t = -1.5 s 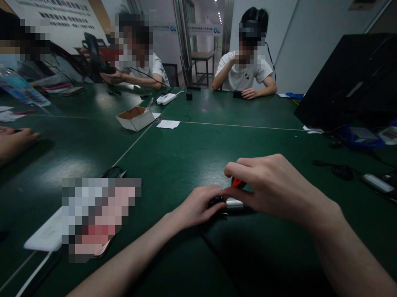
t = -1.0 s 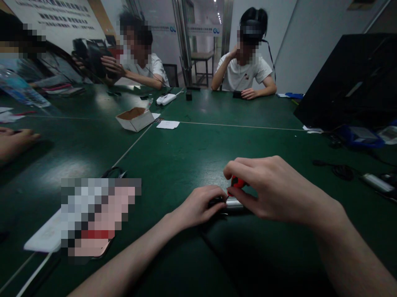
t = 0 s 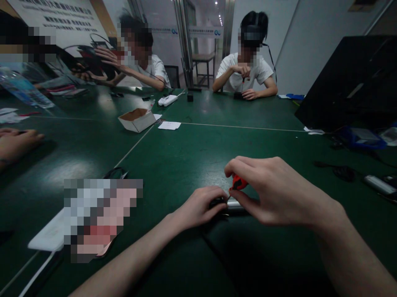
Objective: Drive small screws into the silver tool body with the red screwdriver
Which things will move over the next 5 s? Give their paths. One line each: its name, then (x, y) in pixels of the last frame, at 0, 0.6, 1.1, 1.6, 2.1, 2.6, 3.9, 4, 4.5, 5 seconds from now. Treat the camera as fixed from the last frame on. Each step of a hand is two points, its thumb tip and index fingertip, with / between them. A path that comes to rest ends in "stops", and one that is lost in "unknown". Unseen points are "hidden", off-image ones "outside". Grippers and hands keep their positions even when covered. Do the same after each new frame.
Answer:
right hand: (236, 194)/(232, 184) (230, 191)/(234, 183) (227, 189)/(234, 182) (234, 188)/(233, 183) (240, 196)/(235, 192) (230, 195)/(237, 189) (228, 192)/(237, 187) (228, 194)/(238, 188) (237, 188)/(235, 185) (241, 197)/(237, 192)

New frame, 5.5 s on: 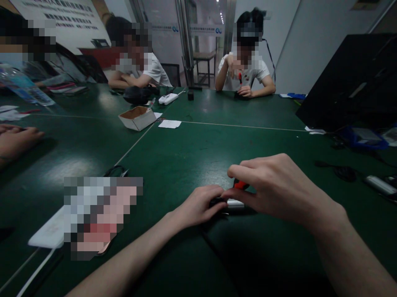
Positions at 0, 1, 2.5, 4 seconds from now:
right hand: (229, 191)/(240, 186) (236, 189)/(232, 185) (235, 187)/(232, 179) (227, 189)/(236, 182)

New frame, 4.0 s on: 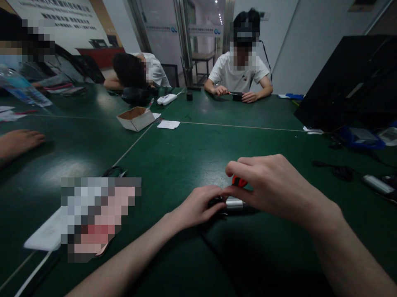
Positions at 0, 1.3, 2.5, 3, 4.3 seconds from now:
right hand: (225, 189)/(235, 182) (230, 190)/(235, 186) (234, 191)/(230, 186) (238, 192)/(230, 184) (232, 196)/(229, 186)

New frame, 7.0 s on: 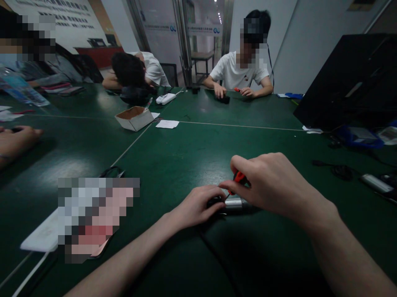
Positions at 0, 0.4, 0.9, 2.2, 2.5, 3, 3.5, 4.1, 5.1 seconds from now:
red and black screwdriver: (238, 178) (235, 182) (233, 184) (234, 179) (232, 181) (233, 180) stops
right hand: (224, 183)/(238, 176) (236, 192)/(228, 183) (221, 189)/(232, 187) (224, 184)/(230, 178) (231, 190)/(226, 182) (224, 188)/(228, 179) (222, 187)/(229, 177) (220, 185)/(232, 179) (228, 183)/(227, 175)

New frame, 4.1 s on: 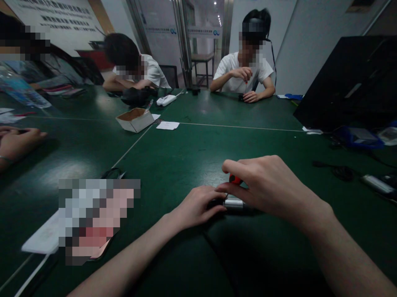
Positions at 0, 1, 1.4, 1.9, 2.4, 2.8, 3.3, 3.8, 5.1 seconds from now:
right hand: (220, 186)/(232, 180) (229, 185)/(227, 177) (223, 192)/(227, 181) (230, 189)/(225, 179) (229, 190)/(223, 178) (221, 188)/(232, 181) (230, 195)/(224, 181) (230, 188)/(224, 177) (222, 189)/(228, 178)

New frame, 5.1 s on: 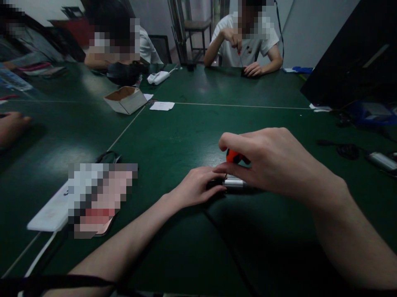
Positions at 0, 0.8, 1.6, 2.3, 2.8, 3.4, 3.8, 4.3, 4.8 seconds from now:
right hand: (220, 166)/(227, 155) (232, 162)/(228, 153) (221, 165)/(225, 150) (226, 158)/(226, 143) (223, 161)/(228, 151) (226, 168)/(230, 157) (233, 170)/(221, 159) (231, 167)/(225, 159) (231, 164)/(227, 154)

